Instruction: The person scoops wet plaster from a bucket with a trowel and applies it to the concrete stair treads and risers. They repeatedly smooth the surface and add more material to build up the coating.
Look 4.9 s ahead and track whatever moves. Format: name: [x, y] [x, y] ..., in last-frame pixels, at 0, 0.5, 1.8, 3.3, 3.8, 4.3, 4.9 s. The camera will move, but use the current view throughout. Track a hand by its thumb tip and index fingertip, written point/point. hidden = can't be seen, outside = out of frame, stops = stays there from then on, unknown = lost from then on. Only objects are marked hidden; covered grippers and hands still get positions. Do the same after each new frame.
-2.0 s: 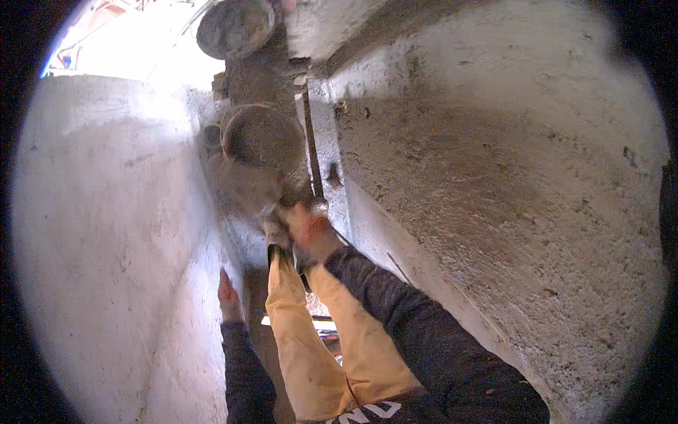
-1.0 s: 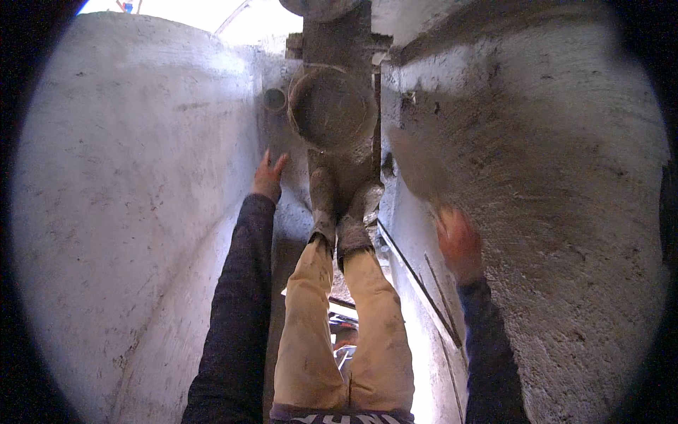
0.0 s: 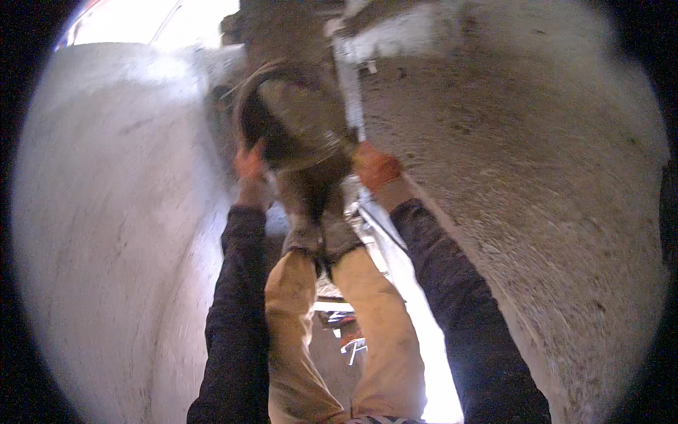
steel trowel with wooden handle: [307, 119] [366, 275] [398, 371] hidden [508, 388] [492, 414] outside
dark plaster bucket with wire handle: [291, 114] [230, 235] [335, 394] outside outside outside outside
left hand: [257, 144]/[250, 135] [207, 258]/[204, 243] [258, 347]/[245, 327] [241, 406]/[220, 383] [305, 385]/[281, 366] [359, 382]/[354, 369] [254, 423]/[231, 418]
right hand: [350, 166]/[352, 160] [395, 312]/[393, 291] [439, 396]/[443, 377] [615, 355]/[629, 343] [516, 394]/[539, 381] [478, 423]/[498, 405] unknown

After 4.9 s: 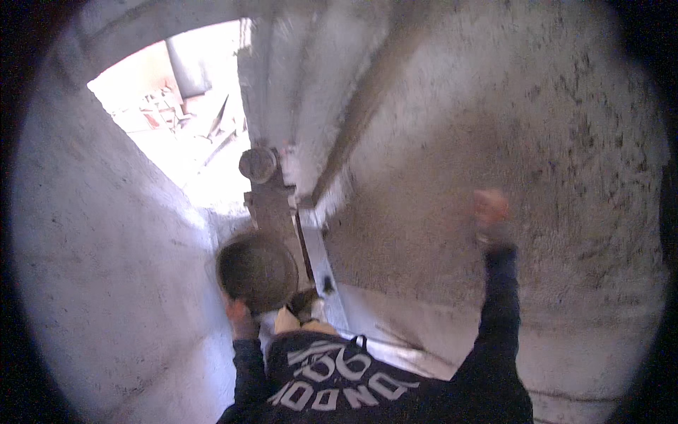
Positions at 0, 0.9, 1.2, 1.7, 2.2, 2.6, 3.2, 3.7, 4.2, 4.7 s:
steel trowel with wooden handle: [313, 256] [297, 261] [280, 265] [489, 140] [307, 232] [280, 251] [301, 237] [321, 224] [282, 247] [272, 257]
dark plaster bucket with wire handle: [256, 271] [291, 256] [274, 263] [237, 279] [270, 254] [273, 243] [241, 259] [267, 243] [277, 236] [247, 259]
left hand: [244, 300]/[237, 288] [270, 278]/[266, 268] [253, 291]/[245, 280] [219, 301]/[215, 292] [253, 272]/[242, 260] [253, 265]/[246, 254] [223, 281]/[215, 271] [248, 265]/[237, 254] [255, 259]/[245, 244] [232, 289]/[226, 280]
right hand: [478, 213]/[478, 200] [331, 297]/[334, 282] [328, 296]/[326, 288] [468, 177]/[472, 168] [345, 260]/[341, 243] [309, 286]/[309, 272] [465, 183]/[466, 174] [361, 244]/[362, 230] [315, 272]/[315, 266] [313, 283]/[315, 273]

